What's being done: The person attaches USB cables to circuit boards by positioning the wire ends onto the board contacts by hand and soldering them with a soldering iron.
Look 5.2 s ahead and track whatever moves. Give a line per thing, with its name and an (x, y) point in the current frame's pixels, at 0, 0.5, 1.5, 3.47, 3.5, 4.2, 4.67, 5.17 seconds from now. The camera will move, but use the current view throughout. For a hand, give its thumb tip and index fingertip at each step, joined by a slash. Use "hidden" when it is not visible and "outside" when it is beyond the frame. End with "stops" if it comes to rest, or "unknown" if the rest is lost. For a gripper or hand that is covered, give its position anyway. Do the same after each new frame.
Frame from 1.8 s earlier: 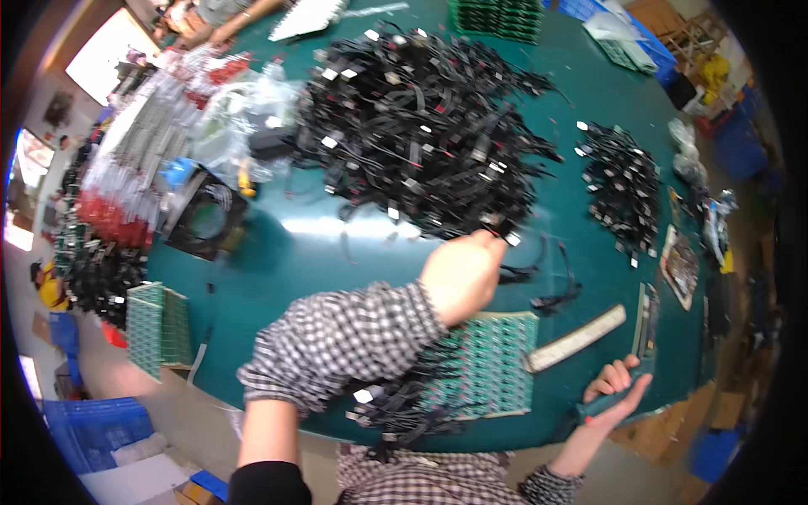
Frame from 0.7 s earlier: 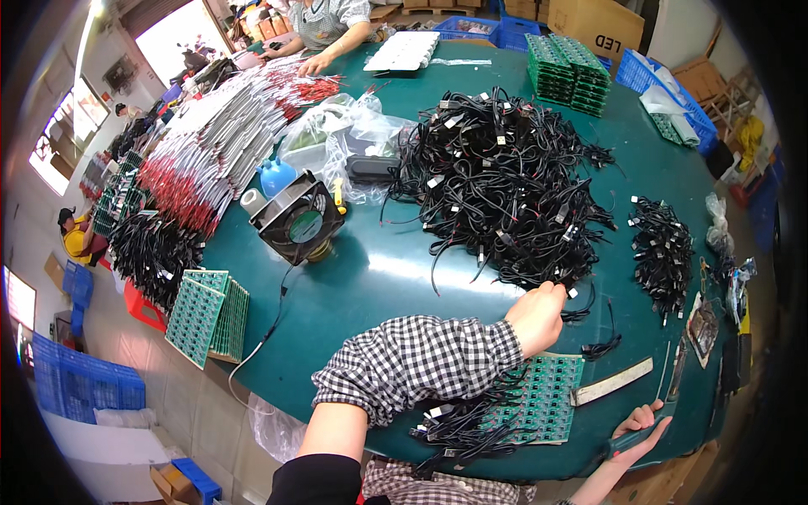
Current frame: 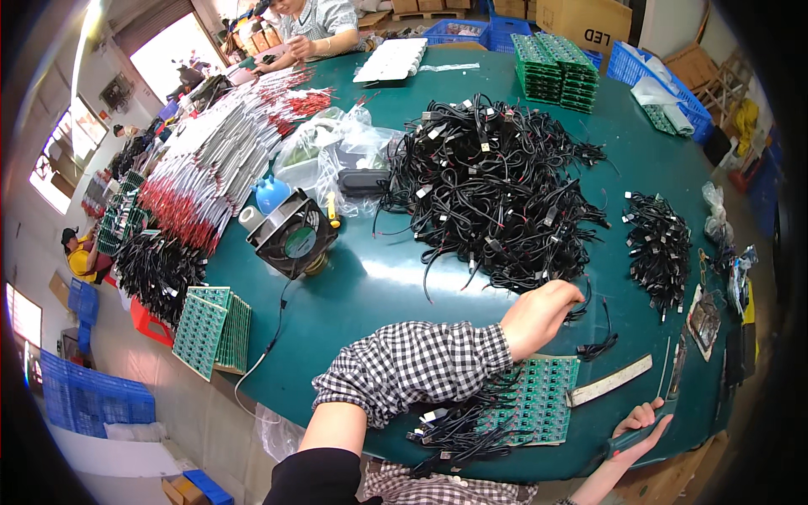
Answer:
green soldering gun: (664, 409) (664, 407) (657, 409) (601, 473) (605, 472) (620, 462) (631, 459) (610, 481)
black USB cable: hidden (579, 271) (546, 222) (552, 469) (553, 468) (539, 443) (530, 426) hidden
left hand: (570, 307)/(578, 296) (565, 276)/(575, 259) (532, 228)/(530, 213) (541, 468)/(550, 462) (540, 471)/(551, 462) (492, 479)/(511, 476) (521, 420)/(523, 414) (519, 418)/(520, 412)
right hand: (668, 414)/(659, 400) (669, 412)/(658, 399) (664, 413)/(652, 400) (552, 471)/(574, 458) (554, 472)/(574, 460) (570, 466)/(590, 453) (600, 468)/(611, 447) (592, 493)/(587, 475)

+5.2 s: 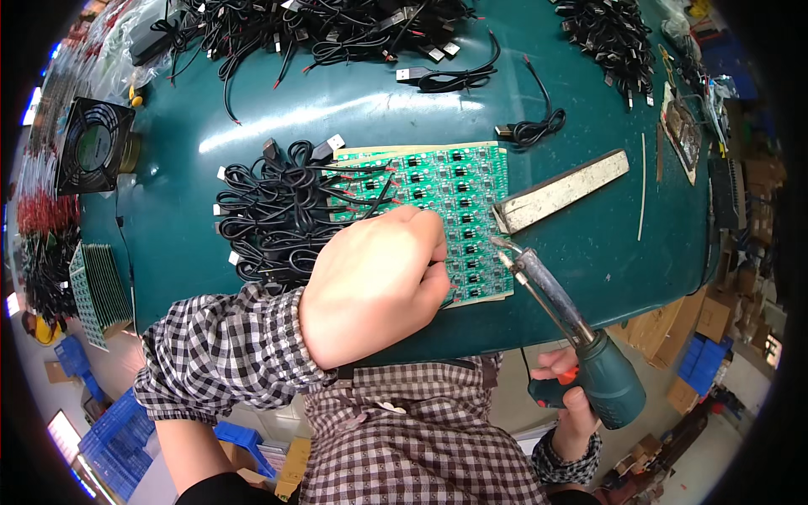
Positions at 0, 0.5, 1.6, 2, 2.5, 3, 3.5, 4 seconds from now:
green soldering gun: (601, 364) (590, 373) (578, 371) (579, 373) (590, 371) stops
left hand: (427, 266)/(424, 256) (426, 266)/(422, 256) (426, 268)/(423, 257) (426, 268)/(423, 257) (426, 266)/(423, 257) (431, 273)/(429, 267) (435, 273)/(430, 265) (434, 276)/(432, 272)
right hand: (577, 391)/(564, 345) (548, 403)/(560, 358) (526, 400)/(547, 363) (528, 401)/(548, 364) (554, 399)/(550, 356) (569, 393)/(553, 353) unknown

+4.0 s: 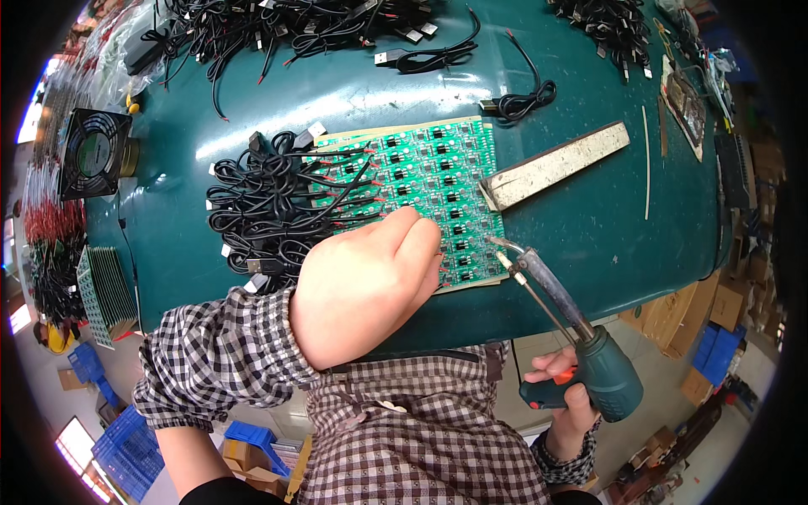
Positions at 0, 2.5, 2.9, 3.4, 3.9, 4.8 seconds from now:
green soldering gun: (602, 360) (578, 376) (593, 363) (658, 253) (655, 251) (662, 270)
black USB cable: (432, 59) (432, 59) (432, 59) (432, 59) (411, 99) (322, 152)
left hand: (423, 260)/(419, 256) (423, 255)/(417, 256) (424, 254)/(419, 252) (382, 224)/(403, 177) (397, 91)/(392, 84) (351, 268)/(364, 254)
right hand: (576, 388)/(558, 346) (517, 403)/(537, 371) (552, 390)/(553, 350) (664, 268)/(637, 239) (657, 265)/(631, 239) (654, 298)/(621, 256)

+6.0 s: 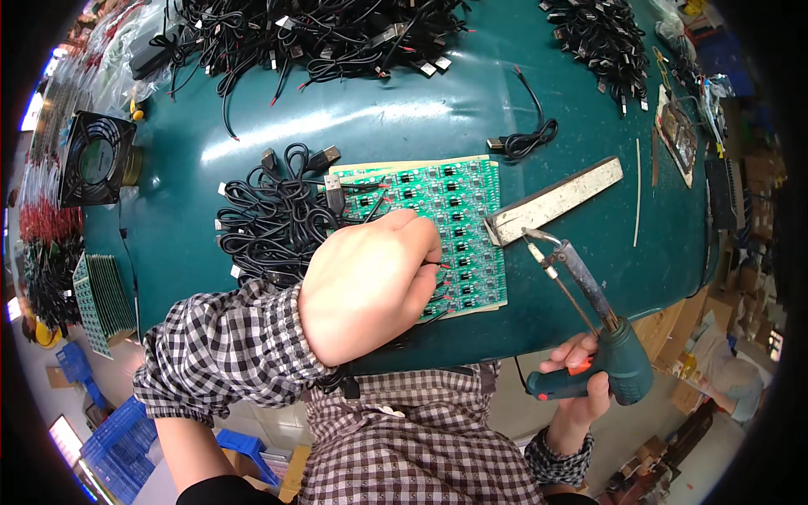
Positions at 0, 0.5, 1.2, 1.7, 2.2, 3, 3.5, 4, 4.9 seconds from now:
green soldering gun: (621, 350) (603, 361) (580, 366) (578, 369) (581, 370) (583, 370) (589, 367) (586, 373) (576, 375)
right hand: (602, 377)/(582, 336) (577, 392)/(561, 352) (538, 394)/(546, 354) (528, 398)/(556, 349) (532, 398)/(558, 351) (532, 398)/(556, 350) (554, 394)/(549, 346) (547, 403)/(551, 358) (534, 401)/(543, 366)

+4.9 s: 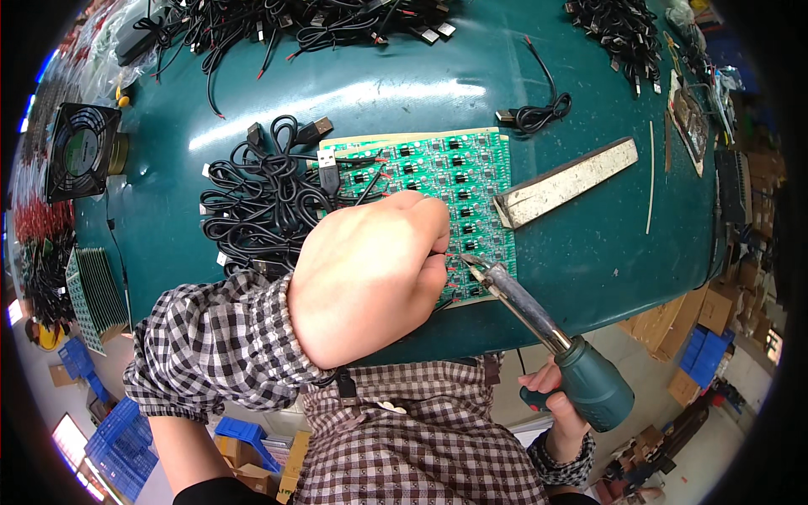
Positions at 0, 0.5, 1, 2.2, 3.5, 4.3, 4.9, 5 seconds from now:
green soldering gun: (586, 370) (583, 369) (589, 370) (647, 239) (643, 209) (641, 196) (646, 247) (663, 262)
black USB cable: (538, 116) (538, 116) (538, 116) (435, 100) (453, 32) (435, 226) (405, 407) (416, 400)
right hand: (542, 397)/(551, 359) (539, 396)/(549, 360) (537, 402)/(551, 359) (654, 245)/(624, 217) (654, 206)/(627, 182) (653, 189)/(626, 163) (640, 246)/(622, 208) (606, 304)/(624, 230)

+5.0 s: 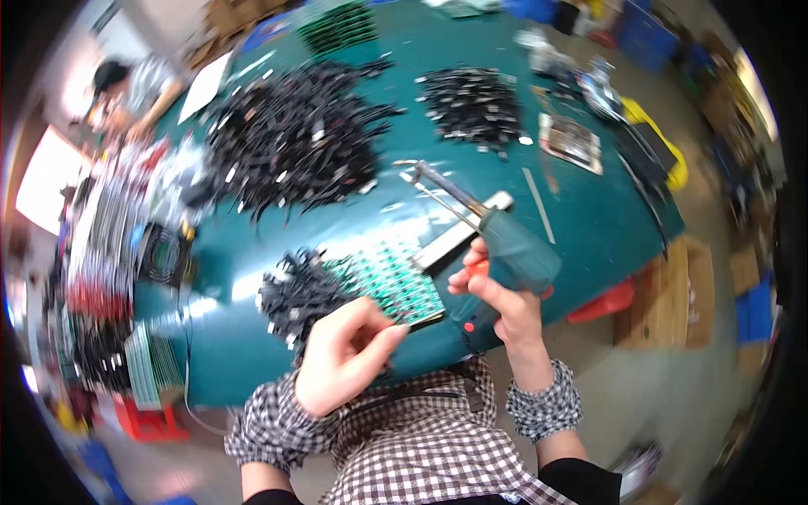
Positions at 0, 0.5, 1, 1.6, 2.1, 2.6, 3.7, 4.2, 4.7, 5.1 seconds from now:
green soldering gun: (508, 242) (463, 261) (456, 252) (461, 261) (476, 279) (491, 310) (503, 276) (523, 296) (526, 316) (529, 320)
black USB cable: (373, 356) (400, 328) (397, 316) (402, 318) (397, 345) (409, 352) (349, 289) (377, 287) hidden hidden
left hand: (397, 331)/(383, 339) (403, 333)/(399, 327) (400, 324)/(395, 322) (400, 326)/(399, 324) (407, 344)/(407, 337) (417, 352)/(415, 342) (363, 287)/(359, 284) (378, 289)/(374, 286) (375, 286)/(370, 286) (375, 283)/(369, 285)
right hand: (471, 281)/(473, 241) (414, 309)/(424, 279) (422, 298)/(429, 265) (417, 311)/(429, 270) (427, 333)/(440, 286) (446, 346)/(446, 314) (470, 309)/(477, 282) (502, 319)/(498, 301) (494, 347)/(505, 327) (494, 351)/(506, 331)

